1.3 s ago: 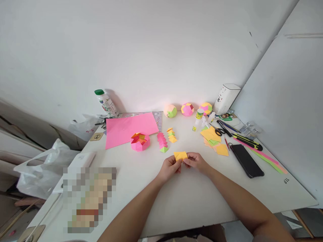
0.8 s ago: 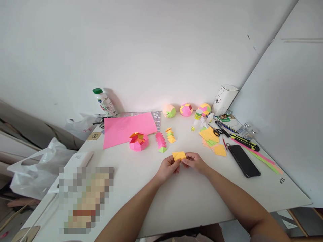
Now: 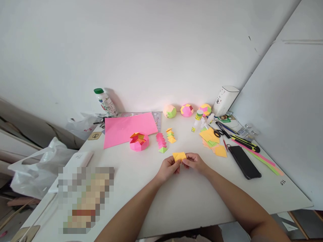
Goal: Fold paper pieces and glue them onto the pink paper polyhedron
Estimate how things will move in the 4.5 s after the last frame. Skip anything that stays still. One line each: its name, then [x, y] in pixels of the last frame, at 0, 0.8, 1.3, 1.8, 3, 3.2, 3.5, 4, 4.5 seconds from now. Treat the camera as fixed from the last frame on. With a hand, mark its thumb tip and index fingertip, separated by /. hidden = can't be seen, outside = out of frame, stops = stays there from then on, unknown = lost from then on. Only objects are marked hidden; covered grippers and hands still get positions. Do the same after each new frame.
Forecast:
left hand: [182, 159]/[179, 164] [182, 159]/[179, 164] [181, 158]/[177, 163] [181, 160]/[178, 163] [180, 159]/[175, 151] [181, 159]/[175, 151] [182, 161]/[177, 152] [177, 161]/[175, 151] [179, 157]/[174, 151]

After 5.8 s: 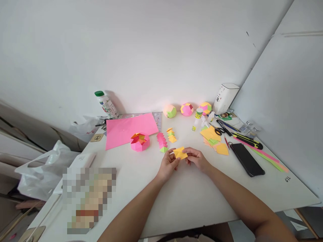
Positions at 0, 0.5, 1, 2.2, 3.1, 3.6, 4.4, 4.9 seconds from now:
yellow folded paper piece: [180, 153] [181, 154] [182, 155] [183, 160] [183, 160] stops
left hand: [181, 156]/[177, 149] [183, 157]/[178, 148] [184, 159]/[182, 161] [185, 161]/[186, 156] [185, 161]/[188, 160] [185, 161]/[187, 161] [184, 160]/[183, 157] [184, 159]/[183, 158]
right hand: [187, 158]/[183, 153] [185, 155]/[183, 154] [185, 156]/[185, 158] [184, 158]/[185, 157] [183, 158]/[184, 158] [184, 158]/[185, 159] [185, 155]/[186, 157] [183, 158]/[182, 157]

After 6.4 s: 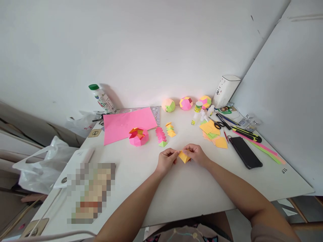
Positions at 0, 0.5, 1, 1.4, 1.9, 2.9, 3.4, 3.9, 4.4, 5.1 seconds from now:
left hand: [180, 152]/[177, 156] [183, 153]/[180, 156] [175, 151]/[174, 155] [182, 153]/[180, 156] [179, 153]/[177, 156] [175, 148]/[171, 146] [178, 150]/[176, 150] [182, 155]/[180, 147] [181, 153]/[180, 148] [181, 154]/[184, 151]

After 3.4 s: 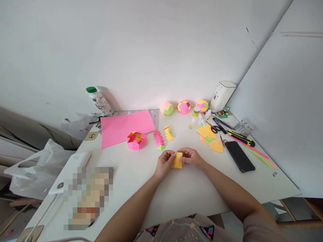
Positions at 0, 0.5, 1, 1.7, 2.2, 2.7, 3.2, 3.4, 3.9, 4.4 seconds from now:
left hand: [175, 154]/[174, 154] [179, 159]/[178, 151] [179, 157]/[177, 152] [179, 158]/[181, 155] [179, 158]/[181, 157] stops
right hand: [180, 159]/[178, 153] [180, 157]/[183, 158] stops

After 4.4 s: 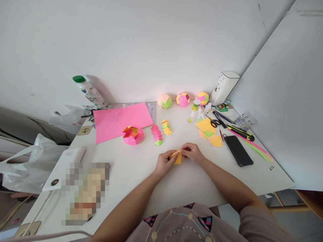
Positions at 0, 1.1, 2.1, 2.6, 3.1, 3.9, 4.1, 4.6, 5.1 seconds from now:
left hand: [178, 153]/[181, 153] [177, 153]/[177, 152] [178, 152]/[177, 153] [178, 153]/[178, 154] [178, 153]/[177, 155] stops

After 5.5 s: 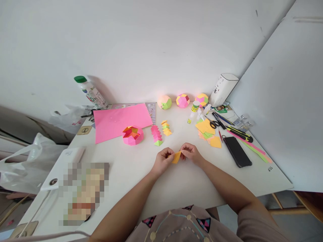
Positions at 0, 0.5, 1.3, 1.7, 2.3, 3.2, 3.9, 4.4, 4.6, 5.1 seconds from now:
yellow folded paper piece: [176, 158] [176, 157] [175, 154] [176, 150] [177, 157] stops
left hand: [175, 154]/[173, 157] [174, 153]/[171, 156] [172, 147]/[174, 149] [172, 149]/[172, 145] [176, 154]/[176, 148] [177, 154]/[176, 148] [176, 153]/[175, 149] [177, 153]/[177, 153] stops
right hand: [181, 151]/[182, 152] [179, 150]/[181, 153] [181, 149]/[180, 148] [180, 149]/[179, 148] [179, 151]/[178, 151] [179, 152]/[177, 151] stops

